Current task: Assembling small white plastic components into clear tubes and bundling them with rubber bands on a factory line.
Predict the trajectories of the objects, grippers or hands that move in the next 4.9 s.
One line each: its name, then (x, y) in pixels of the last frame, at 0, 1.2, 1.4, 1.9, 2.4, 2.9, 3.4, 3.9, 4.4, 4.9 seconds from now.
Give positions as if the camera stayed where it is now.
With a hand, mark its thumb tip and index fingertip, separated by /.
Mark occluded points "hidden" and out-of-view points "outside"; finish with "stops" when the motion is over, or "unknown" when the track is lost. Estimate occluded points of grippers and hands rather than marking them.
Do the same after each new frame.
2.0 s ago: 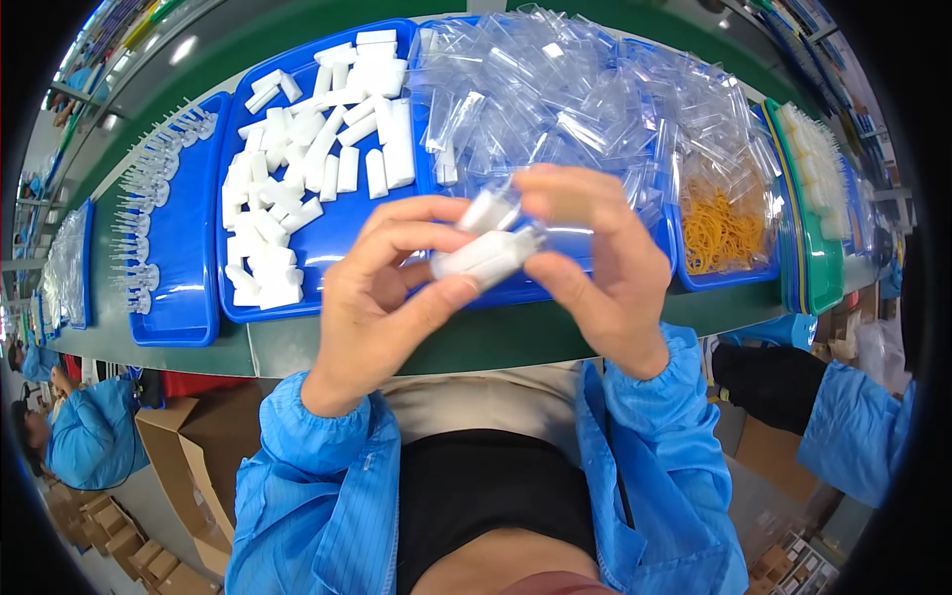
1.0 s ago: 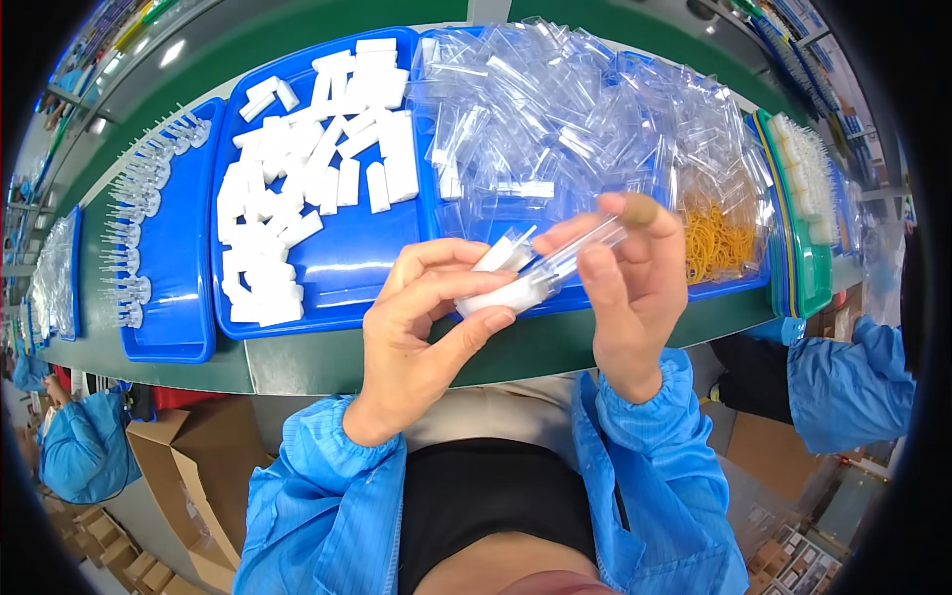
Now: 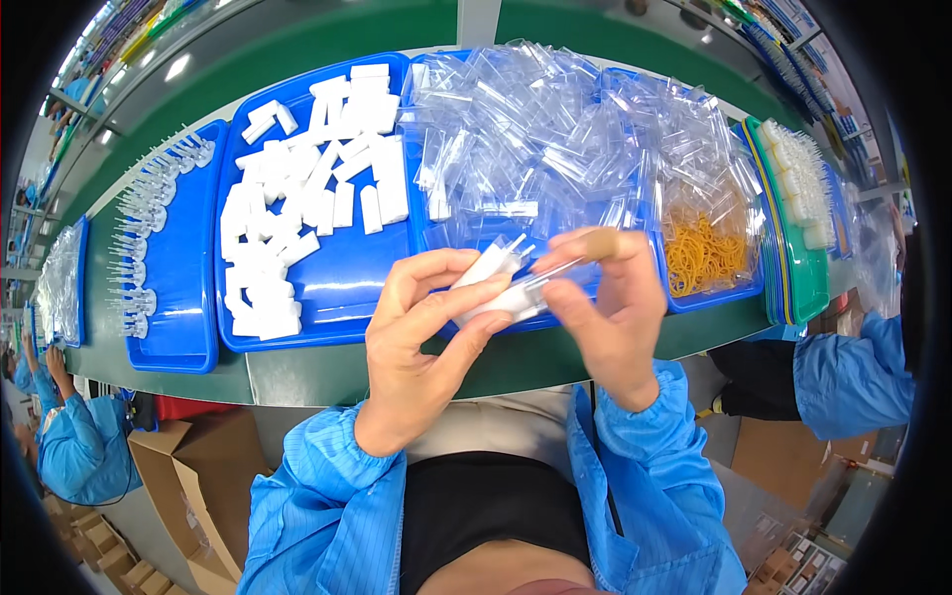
white cylindrical bundle of components: (497, 289) (498, 294) (533, 311) (542, 324) (522, 317) (490, 296) (489, 297) (413, 284) (468, 390) (470, 313)
clear plastic tube: (544, 284) (520, 295) (545, 316) hidden hidden hidden hidden hidden hidden hidden
yellow rubber band: hidden hidden hidden hidden hidden (754, 247) (566, 302) (524, 334) (531, 346) (537, 358)
left hand: (499, 323)/(502, 280) (493, 298)/(511, 254) (523, 300)/(551, 271) (584, 362)/(581, 311) (575, 363)/(558, 319) (558, 336)/(534, 290) (556, 323)/(530, 307) (482, 312)/(466, 291) (538, 395)/(512, 317) (506, 363)/(511, 317)
right hand: (540, 287)/(569, 247) (537, 328)/(550, 253) (538, 347)/(556, 275) (551, 362)/(564, 304) (704, 265)/(713, 265) (743, 251)/(748, 249) (594, 326)/(630, 251) (566, 386)/(593, 338) (578, 335)/(609, 195) (527, 478)/(533, 430)

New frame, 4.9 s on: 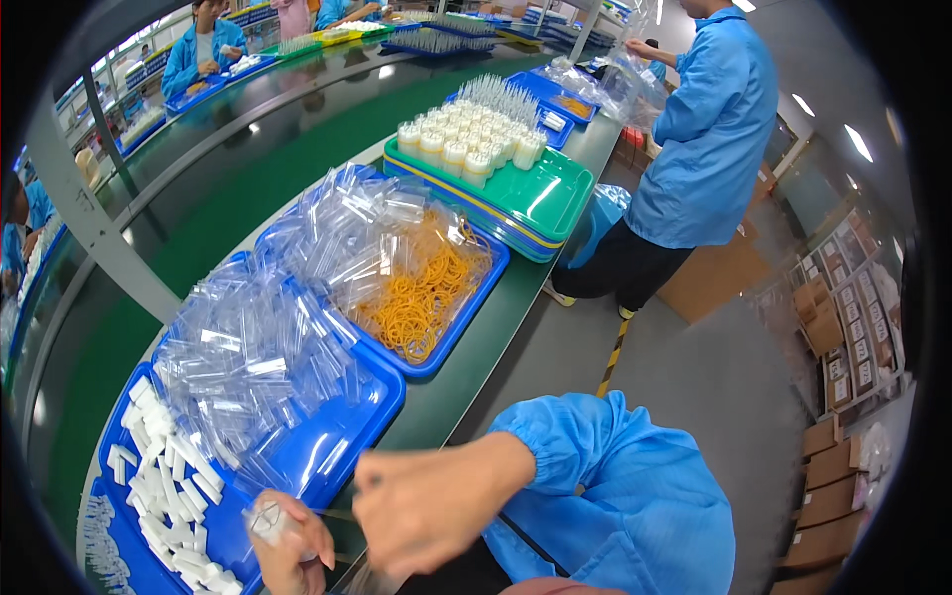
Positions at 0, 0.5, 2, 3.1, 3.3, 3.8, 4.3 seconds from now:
white cylindrical bundle of components: (272, 524) (298, 537) (300, 503) (289, 502) (304, 475) (309, 517) (311, 516)
yellow rubber band: (336, 515) (340, 504) (324, 490) (314, 482) (339, 449) (343, 499) (344, 501)
left hand: (314, 535)/(304, 502) (333, 503)/(274, 492) (362, 523)/(301, 457) (360, 518)/(292, 461) (379, 523)/(304, 460) (374, 529)/(304, 482) (375, 530)/(305, 486)
right hand: (410, 584)/(386, 553) (374, 509)/(281, 431) (379, 521)/(324, 476) (357, 517)/(303, 464) (350, 473)/(321, 406) (386, 525)/(315, 464) (389, 508)/(315, 472)

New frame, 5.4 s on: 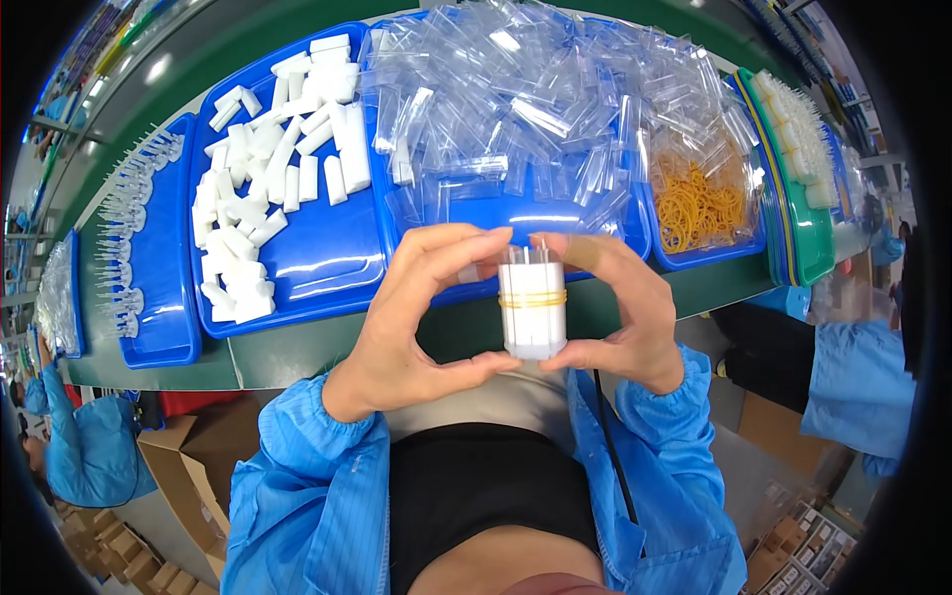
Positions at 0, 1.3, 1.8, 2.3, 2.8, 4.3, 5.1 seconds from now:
white cylindrical bundle of components: (533, 303) (591, 269) (836, 201) (827, 199) (863, 212) hidden hidden
yellow rubber band: (533, 299) (551, 288) (825, 199) hidden hidden hidden hidden
left hand: (512, 360)/(506, 243) (522, 331)/(539, 264) (458, 288)/(450, 236) (431, 263)/(437, 231) (266, 284)/(259, 257) (174, 166)/(178, 150) (173, 175)/(169, 162)
right hand: (539, 363)/(550, 237) (569, 317)/(569, 215) (819, 203)/(840, 193) (810, 201)/(824, 194) (731, 221)/(740, 208) (571, 251)/(576, 243) (357, 265)/(342, 251)

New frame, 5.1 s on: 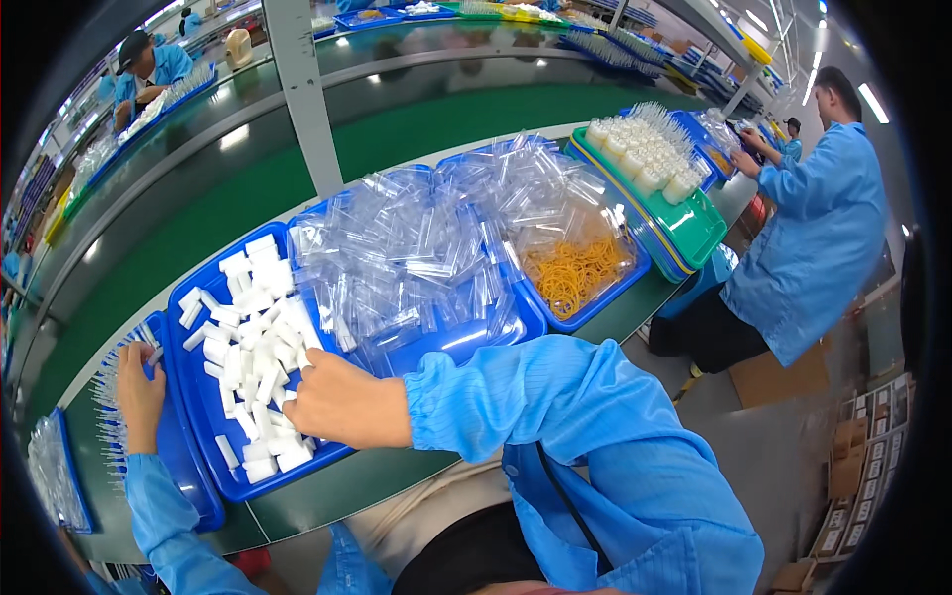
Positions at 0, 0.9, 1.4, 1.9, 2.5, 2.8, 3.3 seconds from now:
white pronged plastic base: (152, 357) (394, 447) (400, 442) (330, 461) (302, 466) (315, 468) (384, 449)
small white plastic component: hidden (397, 347) (407, 418) (329, 438) (296, 444) (309, 447) (397, 430)
small white plastic component: hidden hidden hidden hidden hidden (276, 379) (363, 396)
left hand: (152, 368)/(146, 356) (398, 470)/(393, 454) (407, 458)/(400, 442) (340, 475)/(326, 470) (312, 477)/(294, 475) (326, 480)/(310, 477) (390, 478)/(390, 456)
right hand: (333, 420)/(318, 412) (396, 344)/(382, 322) (418, 400)/(396, 392) (340, 399)/(313, 396) (315, 407)/(304, 399) (321, 394)/(293, 384) (366, 389)/(348, 370)

